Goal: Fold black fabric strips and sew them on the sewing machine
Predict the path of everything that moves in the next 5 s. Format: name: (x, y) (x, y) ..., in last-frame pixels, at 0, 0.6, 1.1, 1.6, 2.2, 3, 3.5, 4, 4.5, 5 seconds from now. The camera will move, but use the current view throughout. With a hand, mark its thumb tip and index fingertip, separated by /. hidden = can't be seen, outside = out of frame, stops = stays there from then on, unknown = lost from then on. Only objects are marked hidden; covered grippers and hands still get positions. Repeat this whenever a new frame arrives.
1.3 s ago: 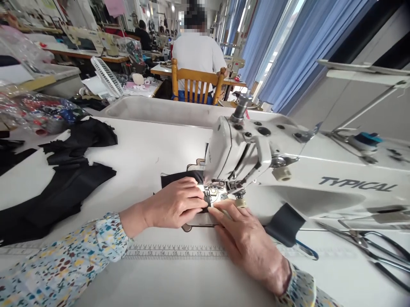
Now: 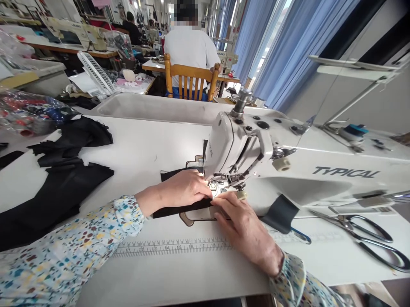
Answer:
black fabric strip: (181, 207) (182, 212) (184, 212) (185, 213) (182, 214) (183, 214) (201, 199) (199, 195) (192, 193) (188, 193)
left hand: (207, 192)/(211, 201) (210, 191)/(204, 200) (209, 193)/(208, 199) (209, 192)/(207, 200) (201, 195)/(203, 204) (200, 198)/(209, 200) (199, 202)/(207, 208) (193, 202)/(204, 207) (201, 204)/(214, 202) (198, 205)/(212, 201)
right hand: (221, 212)/(210, 204) (215, 202)/(216, 204) (218, 200)/(216, 206) (216, 203)/(217, 205) (216, 201)/(215, 207) (216, 202)/(212, 206) (228, 206)/(216, 202) (222, 217)/(208, 204) stops

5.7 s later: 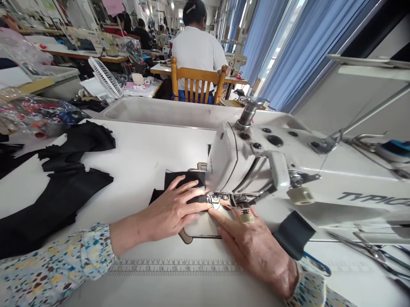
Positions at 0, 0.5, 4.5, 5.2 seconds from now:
black fabric strip: (187, 199) (182, 194) (102, 241) (152, 305)
blue-handled thread snips: (315, 263) (315, 263) (224, 237) (211, 236)
left hand: (198, 212)/(211, 209) (199, 212)/(210, 209) (109, 219)/(122, 211) (169, 270)/(185, 258)
right hand: (224, 227)/(209, 210) (222, 223)/(209, 207) outside/(206, 285) (219, 288)/(207, 294)

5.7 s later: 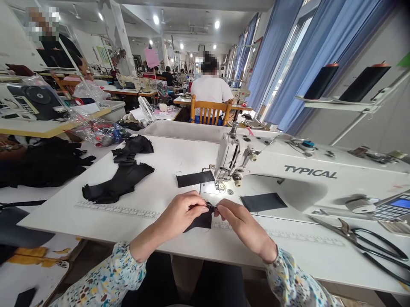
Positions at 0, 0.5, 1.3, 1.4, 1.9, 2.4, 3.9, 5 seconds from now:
black fabric strip: (201, 218) (186, 193) (181, 191) (182, 192) (189, 195) (181, 191) (174, 198) (158, 203)
blue-handled thread snips: (215, 208) (224, 210) (198, 207) (199, 209) (204, 205) (201, 208) hidden (226, 215)
left hand: (208, 207)/(209, 214) (186, 180)/(186, 179) (168, 170)/(170, 167) (169, 172)/(172, 169) (179, 175)/(181, 173) (170, 172)/(170, 172) unknown
right hand: (220, 204)/(219, 220) (228, 202)/(221, 219) (204, 201)/(199, 205) (205, 201)/(199, 206) (208, 197)/(205, 212) (210, 206)/(203, 213) (186, 215)/(182, 217) (240, 227)/(232, 217)

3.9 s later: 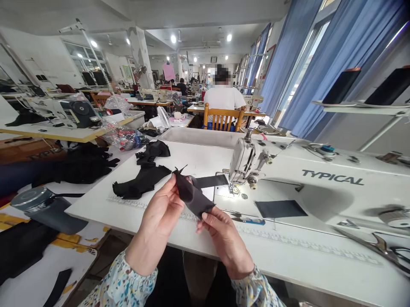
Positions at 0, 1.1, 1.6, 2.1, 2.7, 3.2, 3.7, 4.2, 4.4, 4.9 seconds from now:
black fabric strip: (193, 195) (177, 200) (169, 208) (167, 207) (201, 227) (237, 233) (236, 232) (239, 235) (239, 225) (234, 220)
blue-handled thread snips: hidden (244, 218) (204, 207) (188, 198) (221, 217) (249, 227) (253, 225) (307, 230) (311, 225) (322, 230)
right hand: (205, 212)/(200, 214) (256, 230)/(247, 221) (208, 208)/(203, 203) (197, 199)/(194, 203) (214, 222)/(212, 229) (241, 230)/(242, 240) (245, 228)/(245, 238) (302, 230)/(300, 225) (307, 232)/(306, 220) (244, 209)/(245, 215)

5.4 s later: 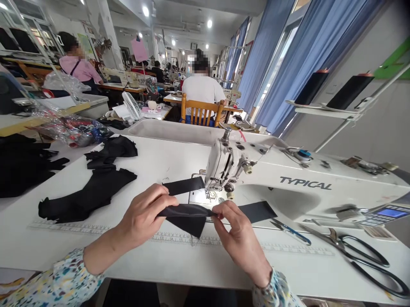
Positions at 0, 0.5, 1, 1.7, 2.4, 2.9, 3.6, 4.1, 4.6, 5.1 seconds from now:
black fabric strip: (184, 211) (155, 198) (148, 198) stops
black fabric strip: (191, 225) (198, 240) (190, 238) (177, 208) (191, 250) (195, 249) (198, 254) (197, 260) (196, 257) (199, 257)
left hand: (161, 205)/(178, 207) (163, 210)/(165, 194) (191, 231)/(195, 199) (181, 237)/(190, 221) (189, 236)/(189, 243) (199, 231)/(195, 242) (199, 229)/(196, 243) (202, 235)/(209, 220) (205, 235)/(208, 220) (208, 234)/(206, 242)
right hand: (217, 216)/(213, 219) (217, 225)/(212, 221) (209, 224)/(201, 215) (209, 237)/(197, 221) (217, 239)/(210, 235) (219, 241)/(220, 251) (214, 243)/(213, 243) (208, 243)/(209, 248) (217, 237)/(217, 244) (216, 236)/(218, 246)

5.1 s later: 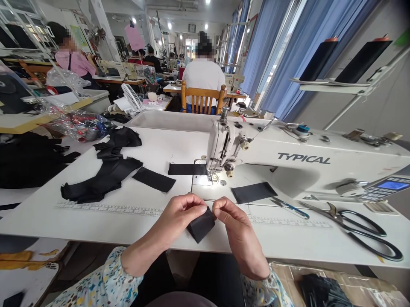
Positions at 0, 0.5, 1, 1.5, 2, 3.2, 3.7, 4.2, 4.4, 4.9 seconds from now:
left hand: (208, 206)/(207, 213) (208, 203)/(207, 208) (207, 214)/(209, 221) (205, 208)/(206, 212) (203, 215)/(205, 218) (195, 215)/(194, 217) (191, 222)/(199, 227) (207, 218)/(209, 219) (204, 215)/(203, 222) (206, 212)/(205, 216)
right hand: (216, 208)/(218, 215) (214, 205)/(214, 211) (208, 208)/(207, 216) (206, 210)/(206, 214) (209, 210)/(210, 215) (209, 211)/(209, 212) (215, 216)/(211, 226) (205, 221)/(204, 232) (204, 223)/(204, 233) (206, 219)/(208, 229)

